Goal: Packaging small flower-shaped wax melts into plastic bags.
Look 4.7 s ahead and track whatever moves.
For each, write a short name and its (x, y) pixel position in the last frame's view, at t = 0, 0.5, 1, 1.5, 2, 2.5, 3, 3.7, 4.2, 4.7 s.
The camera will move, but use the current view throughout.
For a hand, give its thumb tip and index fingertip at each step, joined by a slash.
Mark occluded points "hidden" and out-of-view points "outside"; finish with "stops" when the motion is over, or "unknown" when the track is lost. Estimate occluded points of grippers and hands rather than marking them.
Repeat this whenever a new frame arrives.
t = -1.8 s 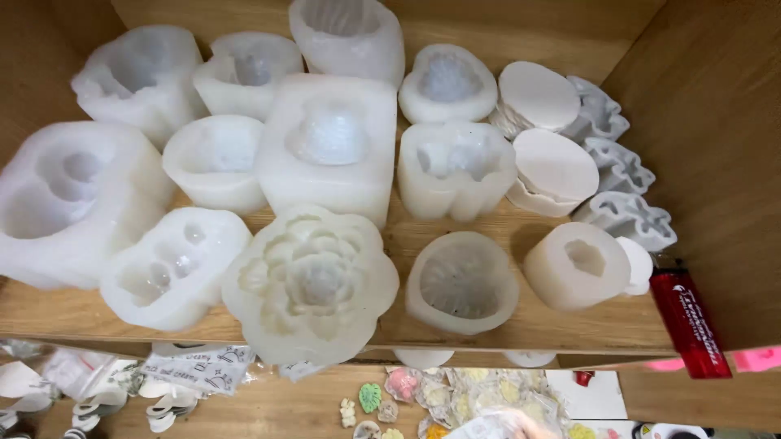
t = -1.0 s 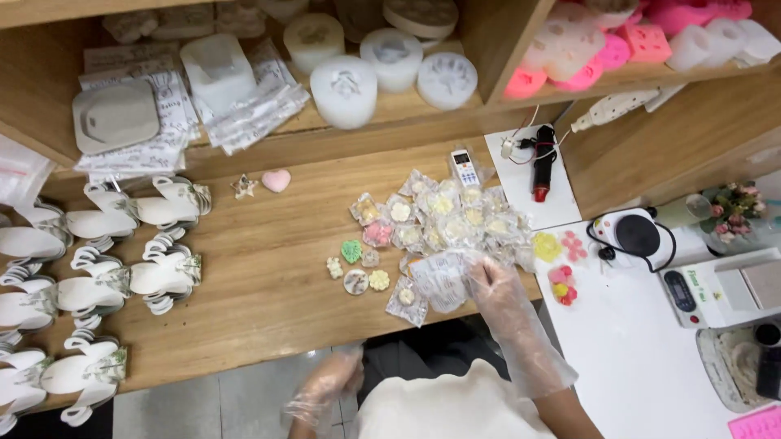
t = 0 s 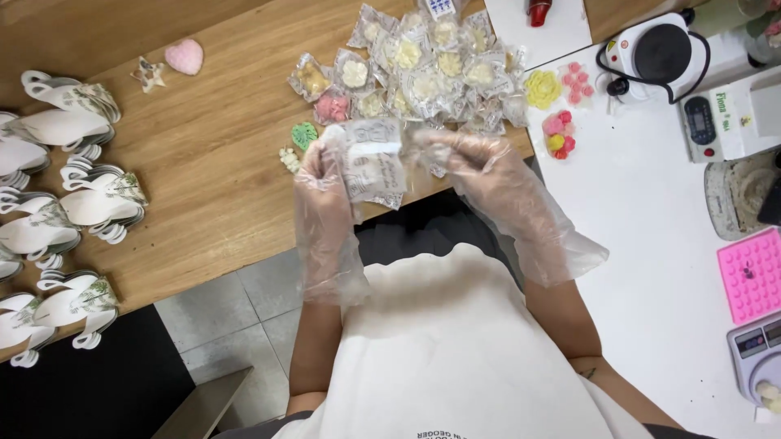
printed plastic bag: (372, 162) (376, 166) (397, 186) (410, 198) (378, 204) (428, 209) (428, 210) (420, 211) (326, 224) (306, 226)
cream flower wax melt: hidden hidden hidden hidden (435, 174) (403, 193) (407, 196) (402, 195) (374, 172) (350, 139)
left hand: (341, 147)/(358, 144) (337, 155)/(352, 145) (360, 170)/(370, 165) (389, 185)/(391, 175) (354, 190)/(351, 163) (406, 197)/(406, 165) (417, 203)/(419, 175) (414, 206)/(418, 179) (307, 217)/(305, 195) (283, 227)/(276, 203)
right hand: (438, 161)/(424, 147) (427, 161)/(447, 121) (415, 193)/(402, 181) (421, 204)/(412, 198) (442, 187)/(447, 169) (405, 223)/(417, 181) (402, 229)/(418, 160) (406, 225)/(409, 164) (374, 188)/(376, 143) (356, 154)/(353, 117)

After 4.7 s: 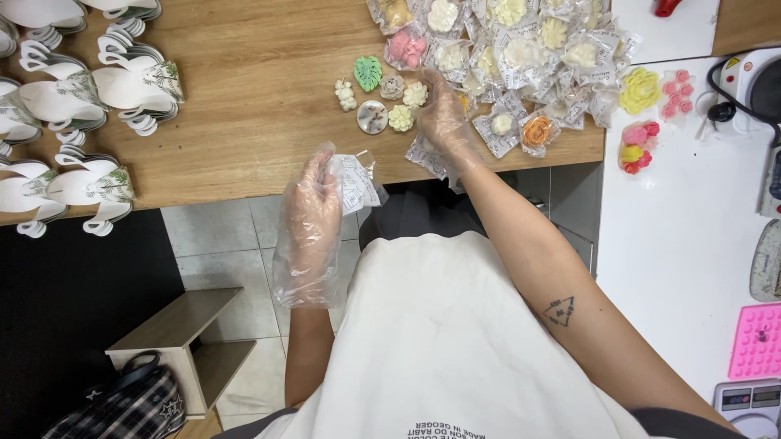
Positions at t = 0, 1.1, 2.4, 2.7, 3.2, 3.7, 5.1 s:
printed plastic bag: (353, 183) (467, 142) (494, 173) outside hidden outside hidden
left hand: (329, 178)/(326, 150) (460, 168)/(434, 126) (483, 172)/(490, 144) outside outside unknown
right hand: (415, 113)/(424, 70) (503, 146)/(515, 121) (545, 159)/(541, 113) (658, 9)/outside unknown

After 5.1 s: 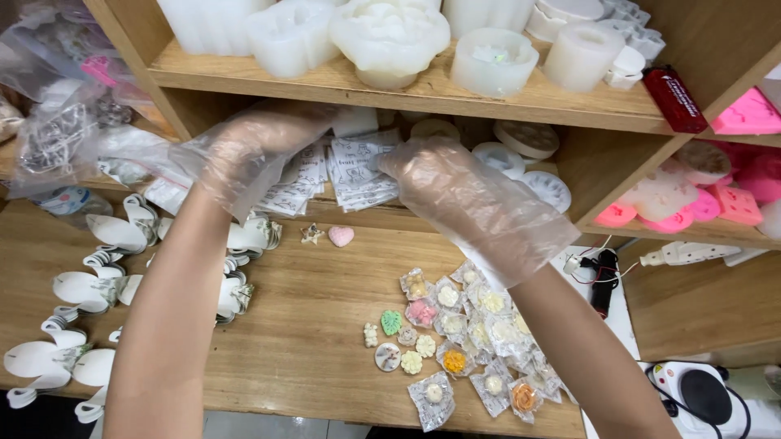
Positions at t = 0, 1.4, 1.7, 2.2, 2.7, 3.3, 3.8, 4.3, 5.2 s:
orange flower wax melt: (453, 361) (453, 361) (453, 361) (453, 361) (453, 361) (457, 362) (502, 386) (520, 437) (517, 434)
printed plastic bag: (453, 360) (453, 360) (453, 360) (453, 360) (453, 360) (461, 359) (511, 384) (522, 431) (511, 420)
left hand: (295, 84)/(334, 78) (428, 268)/(414, 252) outside/(517, 435) outside outside (449, 368)/(442, 356) (489, 367)/(492, 367) (502, 399)/(506, 411) (505, 414)/(514, 401)
right hand: (414, 168)/(402, 175) (545, 273)/(560, 255) (603, 356)/(625, 345) (594, 373)/(598, 352) (461, 356)/(468, 359) (488, 380)/(489, 379) (537, 404)/(530, 403) (564, 424)/(547, 410) (585, 418)/(589, 399)

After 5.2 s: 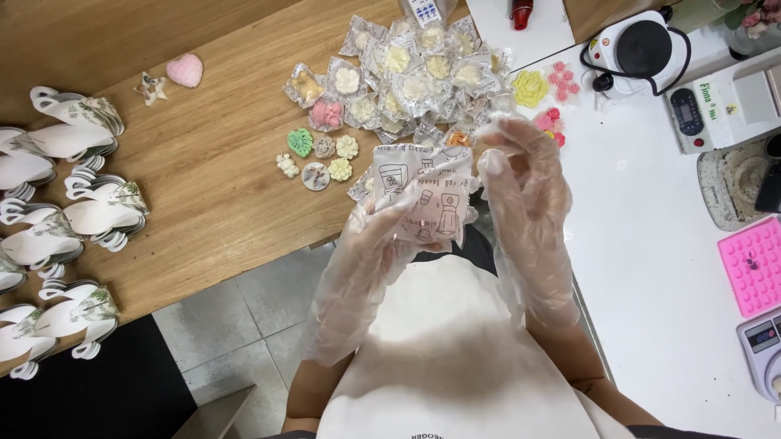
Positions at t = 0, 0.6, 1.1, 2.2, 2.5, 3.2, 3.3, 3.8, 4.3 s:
orange flower wax melt: (430, 207) (426, 191) (382, 166) hidden hidden hidden hidden hidden hidden
printed plastic bag: (422, 195) (432, 178) (394, 163) (401, 147) (394, 167) (388, 183) (388, 183) (409, 179) (418, 192)
left hand: (406, 198)/(426, 170) (384, 183)/(414, 179) (394, 192)/(398, 163) (415, 181)/(427, 168) (420, 181)/(423, 166) (434, 200)/(431, 181) (435, 201)/(434, 185) (431, 210)/(434, 185) (442, 232)/(443, 192)
right hand: (490, 157)/(497, 129) (465, 167)/(463, 155) (441, 193)/(459, 166) (467, 161)/(466, 150) (457, 180)/(466, 153) (461, 196)/(464, 181) (464, 200)/(470, 187) (500, 164)/(496, 157) (468, 181)/(481, 171)

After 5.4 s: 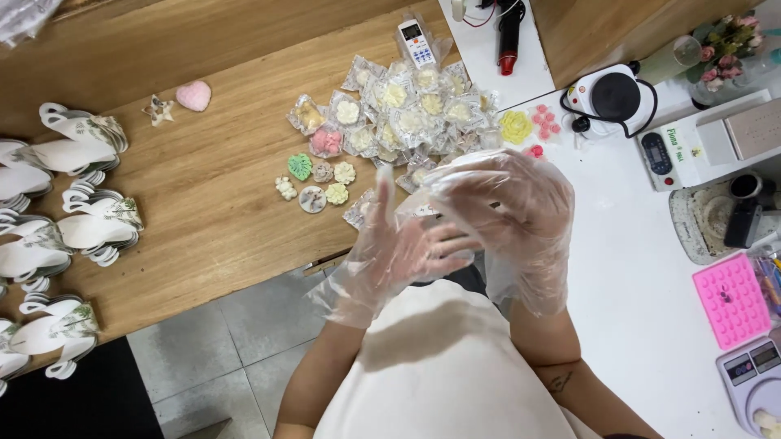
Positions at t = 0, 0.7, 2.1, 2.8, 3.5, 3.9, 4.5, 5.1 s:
orange flower wax melt: hidden (390, 173) (382, 179) (413, 202) (428, 202) (428, 202) (383, 205) (288, 168)
printed plastic bag: (421, 207) (401, 169) (389, 168) (394, 186) (317, 210) (327, 209) (312, 221) (263, 258)
left hand: (373, 180)/(453, 190) (366, 175)/(388, 153) (368, 196)/(366, 160) (373, 183)/(381, 178) (273, 205)/(300, 188) (286, 202)/(313, 189) (274, 213)/(297, 199) (228, 263)/(245, 249)
right hand: (437, 199)/(452, 190) (441, 204)/(457, 191) (430, 199)/(417, 189) (425, 205)/(414, 189) (428, 234)/(433, 190) (420, 233)/(435, 192) (385, 233)/(385, 194) (297, 184)/(294, 157)

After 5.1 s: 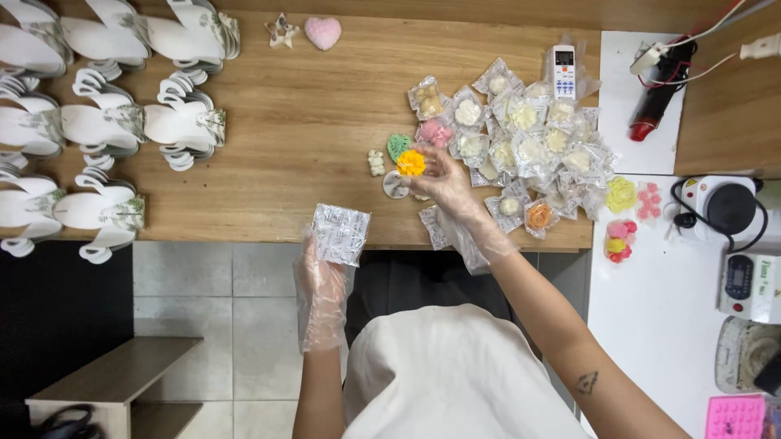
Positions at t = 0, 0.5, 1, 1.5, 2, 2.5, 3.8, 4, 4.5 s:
orange flower wax melt: (411, 162) (377, 51) (378, 45) (379, 38) (379, 32) stops
printed plastic bag: (340, 234) (320, 222) (309, 210) (315, 209) (371, 152) (477, 168) (615, 252) (590, 284) (549, 337)
left hand: (308, 228)/(324, 215) (290, 219)/(309, 208) (275, 207)/(298, 202) (282, 207)/(303, 200) (332, 139)/(352, 135) (459, 152)/(456, 145) (621, 247)/(624, 249) (590, 282)/(599, 261) (530, 310)/(547, 285)
right hand: (407, 177)/(413, 143) (372, 64)/(380, 41) (376, 43)/(387, 38) (389, 37)/(396, 36) (443, 70)/(422, 84) (481, 142)/(480, 142) (625, 258)/(618, 225) (608, 283)/(600, 262) (582, 333)/(578, 311)

